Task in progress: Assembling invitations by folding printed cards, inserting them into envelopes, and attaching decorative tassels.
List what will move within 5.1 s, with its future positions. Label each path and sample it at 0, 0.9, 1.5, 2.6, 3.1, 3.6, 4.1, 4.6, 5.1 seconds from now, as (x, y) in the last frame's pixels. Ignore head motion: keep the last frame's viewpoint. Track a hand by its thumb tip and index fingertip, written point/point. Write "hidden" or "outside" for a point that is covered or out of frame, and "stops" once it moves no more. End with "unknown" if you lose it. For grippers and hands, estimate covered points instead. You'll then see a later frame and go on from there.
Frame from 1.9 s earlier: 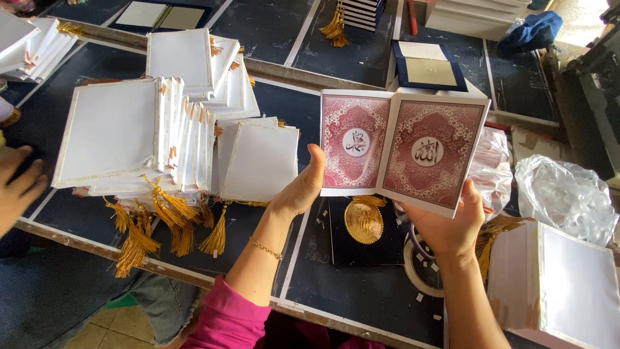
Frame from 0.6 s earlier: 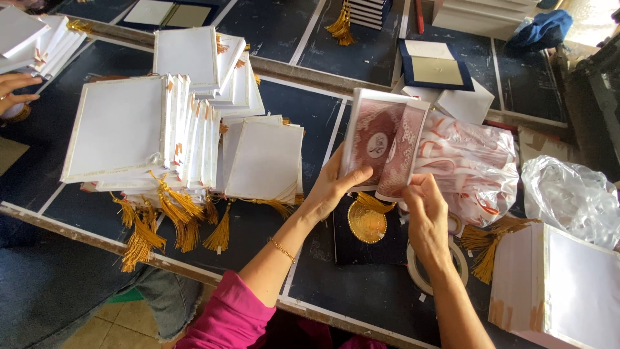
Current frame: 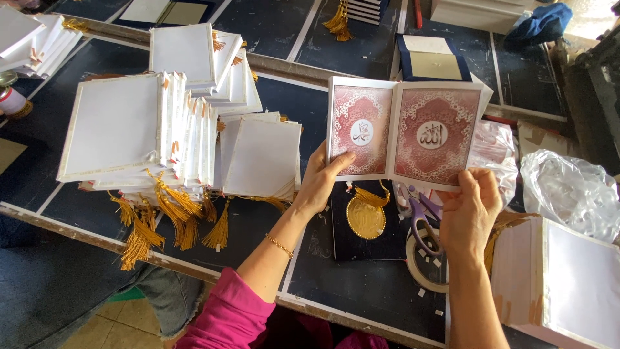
white booklet with gold tassel: (403, 133) (386, 133) (388, 134) (410, 140) (406, 142) (388, 149) (399, 155) (421, 165) (419, 140)
left hand: (361, 153)/(361, 142) (374, 167)/(384, 137) (381, 175)/(385, 141) (371, 160)/(378, 153) (323, 134)/(332, 118) (346, 144)/(370, 143) (353, 152)/(374, 140) (351, 160)/(394, 141) (409, 235)/(406, 156)
right hand: (466, 175)/(465, 178) (365, 196)/(394, 170) (383, 191)/(398, 170) (449, 189)/(443, 186) (475, 182)/(469, 170) (423, 184)/(415, 171) (418, 184)/(421, 166) (397, 185)/(394, 175) (414, 183)/(399, 172)

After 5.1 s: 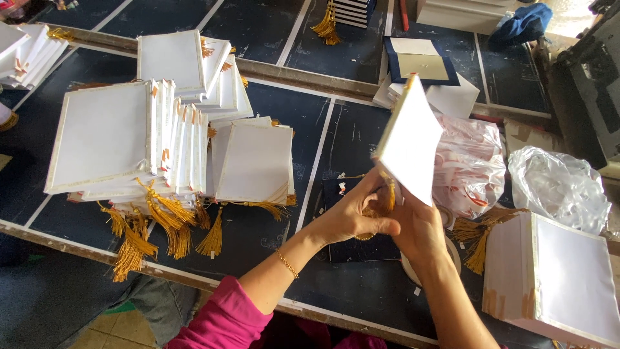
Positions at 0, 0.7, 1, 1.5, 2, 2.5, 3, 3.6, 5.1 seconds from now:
white booklet with gold tassel: (410, 141) (421, 143) (609, 100) (583, 93) (426, 164) (386, 184) (377, 197) (366, 202) (382, 197)
left hand: (403, 235)/(398, 156) (395, 204)/(404, 183) (408, 229)/(427, 194) (388, 194)/(397, 179) (361, 168)/(310, 118) (379, 228)/(379, 205) (375, 245)/(359, 187) (330, 231)/(329, 191) (341, 238)/(347, 200)
right hand: (407, 183)/(392, 172) (432, 194)/(448, 175) outside outside (477, 229)/(507, 216) (373, 252)/(387, 238) (384, 251)/(381, 246) (365, 264)/(369, 236) (345, 260)/(390, 238)

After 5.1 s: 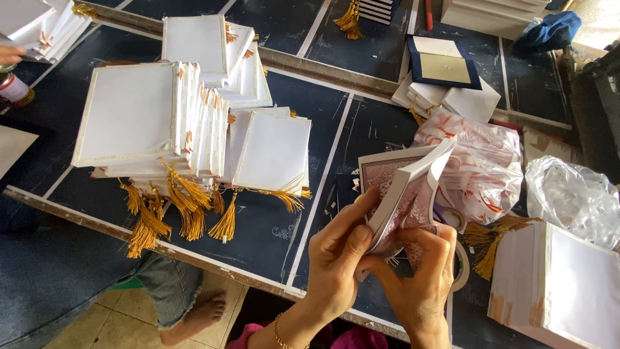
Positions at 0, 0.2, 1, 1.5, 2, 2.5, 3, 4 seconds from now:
white booklet with gold tassel: (405, 194) (407, 197) (418, 218) (414, 219) (422, 217) (426, 221) (417, 224) (418, 262)
white and maroon endpaper sheet: hidden hidden hidden hidden hidden hidden (490, 248) (423, 268)
left hand: (365, 231)/(371, 194) (366, 229)/(374, 195) (382, 243)/(382, 204) (379, 240)/(378, 200) (402, 255)/(370, 194) (387, 246)/(372, 238) (383, 247)/(364, 233) (381, 231)/(389, 208)
right hand: (361, 254)/(409, 235) (377, 240)/(407, 238) (423, 248)/(433, 260) (424, 276)/(417, 248) (459, 255)/(454, 268) (395, 289)/(452, 230) (489, 267)/(508, 260) (421, 325)/(412, 272)

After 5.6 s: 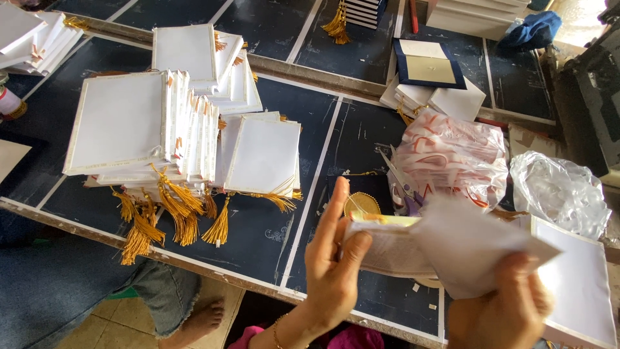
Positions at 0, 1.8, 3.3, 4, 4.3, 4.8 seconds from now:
white booklet with gold tassel: (392, 244) (379, 207) (441, 228) (480, 219) (448, 216) (402, 204)
left hand: (363, 237)/(337, 188) (337, 205)/(260, 148) (392, 212)/(320, 142) (356, 226)/(366, 204) (407, 312)/(412, 226) (354, 218)/(390, 193)

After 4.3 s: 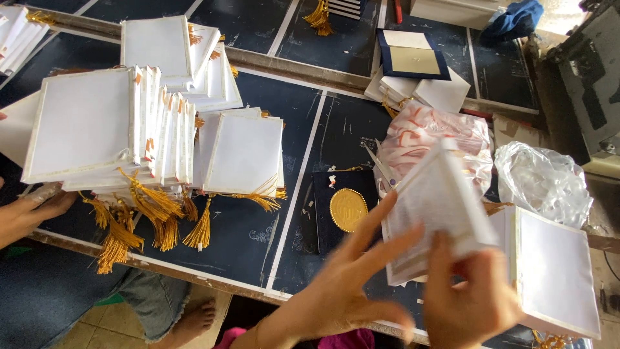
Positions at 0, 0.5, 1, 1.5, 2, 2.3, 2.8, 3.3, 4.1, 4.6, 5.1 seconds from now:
white booklet with gold tassel: (436, 213) (388, 204) (380, 270) (375, 287) (387, 275) (389, 273) (368, 268) (360, 262) (391, 196) (383, 189) (379, 180)
left hand: (393, 322)/(398, 228) (339, 221)/(376, 192) (351, 228)/(374, 216) (370, 253)/(385, 243) (379, 266)/(383, 239) (374, 259)/(384, 231) (353, 248)/(371, 220) (343, 240)/(363, 201) (338, 186)/(362, 166) (331, 188)/(370, 157) (328, 196)/(373, 162)
right hand: (443, 235)/(449, 269) (370, 238)/(386, 213) (418, 223)/(416, 178) (437, 236)/(421, 231) (472, 210)/(463, 218) (501, 206)/(495, 237) (471, 270)/(462, 246) (491, 210)/(498, 197) (366, 250)/(395, 242) (395, 240)/(383, 205) (371, 242)/(385, 231)

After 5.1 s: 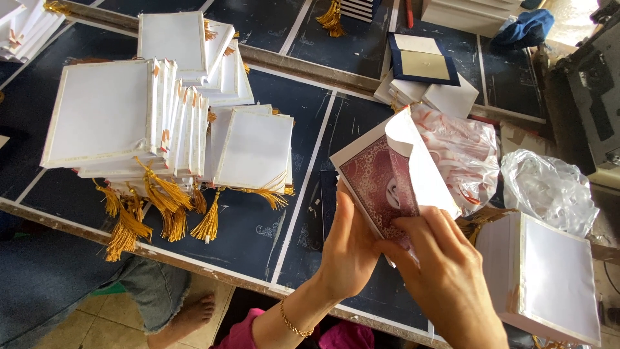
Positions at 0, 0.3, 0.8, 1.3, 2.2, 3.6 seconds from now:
white booklet with gold tassel: (392, 179) (395, 186) (393, 192) (411, 224) (407, 235) (446, 235)
left hand: (342, 192)/(386, 162) (360, 197)/(371, 164) (389, 221)/(368, 183) (372, 254)/(387, 189) (375, 227)/(388, 227) (389, 209)/(408, 202)
right hand: (382, 240)/(396, 230) (418, 228)/(421, 238) (403, 246)/(452, 184) (417, 247)/(405, 218) (527, 198)/(507, 240) unknown

